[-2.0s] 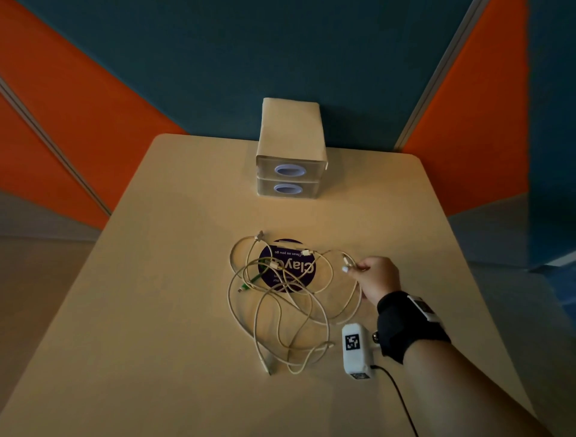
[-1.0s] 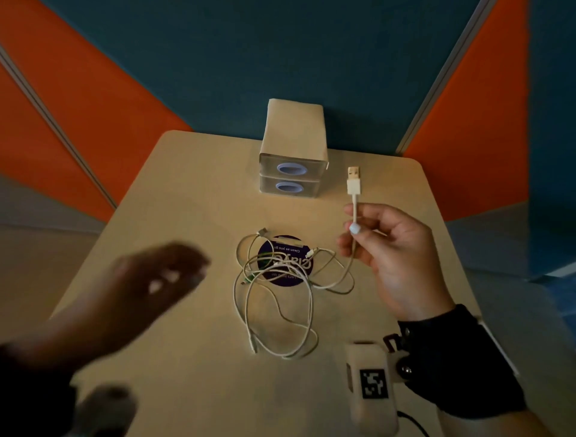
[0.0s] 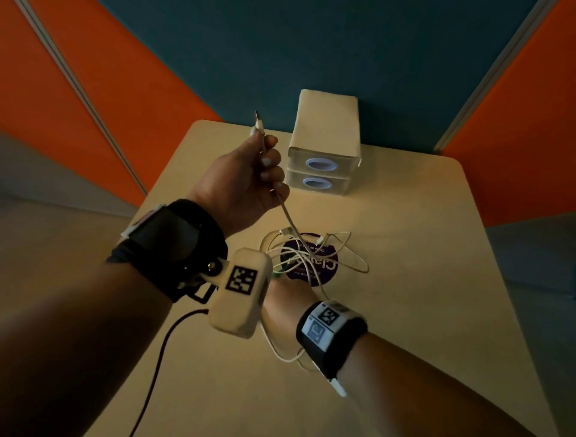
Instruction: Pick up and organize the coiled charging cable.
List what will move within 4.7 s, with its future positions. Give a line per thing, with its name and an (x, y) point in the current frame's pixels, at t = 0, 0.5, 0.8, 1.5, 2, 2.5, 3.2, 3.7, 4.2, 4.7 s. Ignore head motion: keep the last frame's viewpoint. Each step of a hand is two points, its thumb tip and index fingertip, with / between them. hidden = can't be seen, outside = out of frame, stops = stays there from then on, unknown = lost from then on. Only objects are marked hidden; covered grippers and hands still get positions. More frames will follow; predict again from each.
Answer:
bunch of white charging cables: (304, 257) (300, 248) (304, 249) (302, 251) (273, 255) (261, 263) (279, 248) (304, 246) (276, 267) (284, 277)
left hand: (259, 132)/(274, 145) (254, 145)/(267, 157) (260, 146)/(272, 157) (302, 159)/(320, 169) (224, 169)/(245, 166) (203, 159)/(218, 172) (288, 160)/(311, 183) (256, 104)/(277, 128) (204, 38)/(222, 66) (346, 246)/(339, 253)
right hand: (267, 300)/(262, 295) (264, 290)/(257, 281) (266, 284)/(260, 277) (307, 180)/(309, 189) (274, 179)/(275, 199) (266, 236)/(275, 233) (285, 198)/(295, 201) (302, 261)/(292, 282) (333, 315)/(326, 303) (311, 205)/(322, 213)

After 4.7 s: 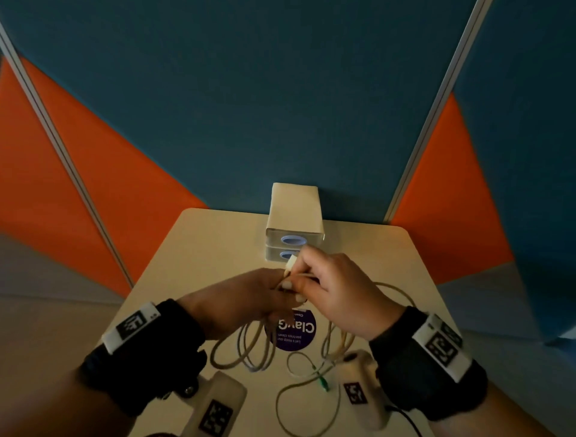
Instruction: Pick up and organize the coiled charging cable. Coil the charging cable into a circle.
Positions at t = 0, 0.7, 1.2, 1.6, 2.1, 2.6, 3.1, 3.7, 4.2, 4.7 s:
bunch of white charging cables: (270, 329) (300, 239) (266, 264) (261, 275) (266, 269) (259, 263) (255, 258) (261, 260) (273, 263) (275, 274)
left hand: (311, 302)/(307, 308) (303, 256)/(283, 283) (263, 227)/(272, 253) (254, 210)/(263, 234) (242, 190)/(252, 215) (220, 184)/(236, 205) (215, 189)/(231, 207) (218, 196)/(233, 214) (267, 218)/(266, 222) (273, 228)/(280, 235)
right hand: (285, 276)/(293, 280) (313, 250)/(304, 263) (265, 300)/(275, 294) (269, 302)/(280, 291) (279, 305)/(312, 288) (298, 301)/(293, 308) (331, 313)/(325, 299) (302, 275)/(285, 286) (323, 265)/(302, 259) (336, 258)/(324, 263)

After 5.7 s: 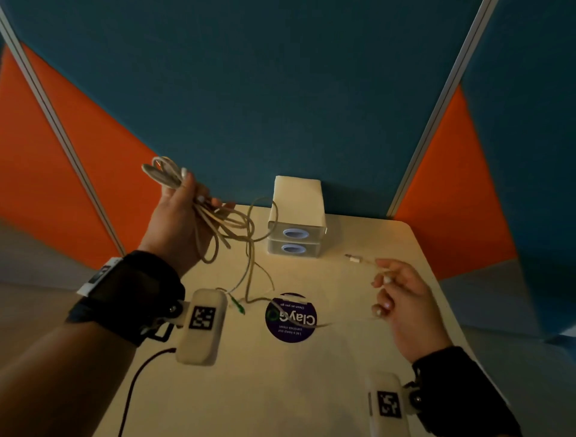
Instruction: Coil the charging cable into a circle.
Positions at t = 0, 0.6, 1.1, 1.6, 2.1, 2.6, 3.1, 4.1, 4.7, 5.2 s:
bunch of white charging cables: (216, 225) (251, 238) (253, 239) (229, 222) (267, 280) (242, 267) (279, 272) (275, 257) (258, 246) (219, 232)
left hand: (190, 171)/(194, 175) (224, 169)/(235, 183) (229, 179)/(245, 195) (198, 163)/(213, 178) (303, 229)/(299, 244) (265, 213)/(263, 220) (302, 213)/(313, 238) (263, 186)/(280, 199) (236, 166)/(247, 181) (187, 153)/(197, 172)
right hand: (386, 284)/(372, 265) (323, 271)/(324, 278) (297, 268)/(284, 274) (316, 289)/(306, 295) (292, 258)/(291, 266) (326, 258)/(316, 274) (287, 233)/(292, 237) (277, 313)/(268, 300) (275, 306)/(280, 309) (310, 291)/(299, 302)

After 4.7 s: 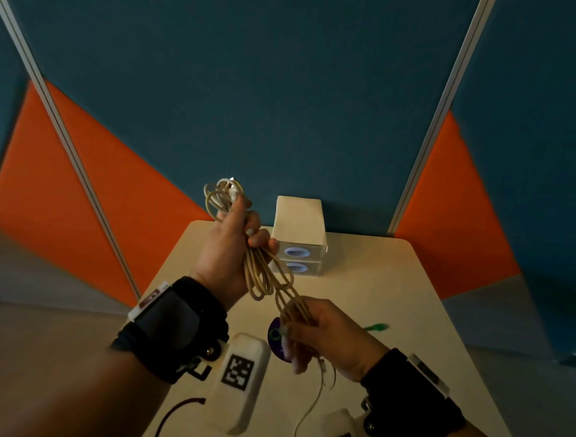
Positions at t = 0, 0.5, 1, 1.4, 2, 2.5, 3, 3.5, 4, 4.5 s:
bunch of white charging cables: (259, 266) (223, 252) (250, 271) (238, 280) (245, 280) (237, 276) (254, 262) (235, 282) (257, 289) (274, 274)
left hand: (239, 192)/(249, 205) (194, 179)/(204, 196) (235, 200)/(245, 215) (230, 207)/(237, 222) (244, 207)/(249, 220) (228, 201)/(234, 215) (236, 186)/(242, 204) (274, 213)/(260, 226) (295, 284)/(292, 287) (306, 247)/(296, 269)
right hand: (276, 324)/(281, 327) (310, 310)/(300, 321) (280, 270)/(274, 252) (356, 244)/(354, 251) (283, 283)/(278, 293) (378, 258)/(364, 264) (256, 305)/(257, 292) (285, 311)/(284, 317) (295, 272)/(312, 265) (317, 244)/(303, 252)

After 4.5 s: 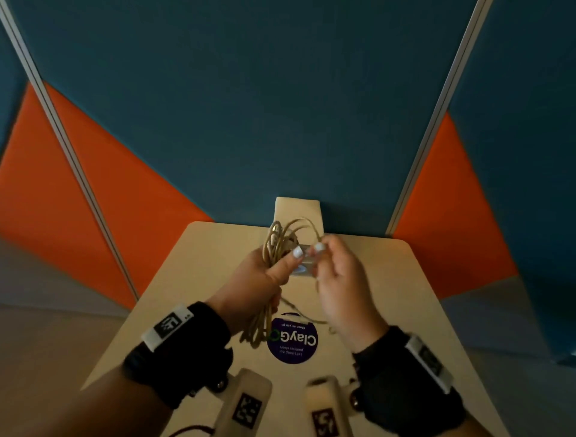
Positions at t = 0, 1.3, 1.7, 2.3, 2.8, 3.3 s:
bunch of white charging cables: (272, 275) (256, 317) (252, 309) (264, 315) (284, 307) (284, 306)
left hand: (304, 248)/(294, 270) (310, 266)/(313, 302) (287, 319)/(299, 314) (291, 327)/(294, 321) (292, 317)/(290, 280) (303, 307)/(315, 273)
right hand: (315, 245)/(301, 253) (275, 283)/(282, 283) (279, 312)/(263, 259) (290, 301)/(288, 286) (283, 326)/(271, 288) (302, 304)/(292, 286)

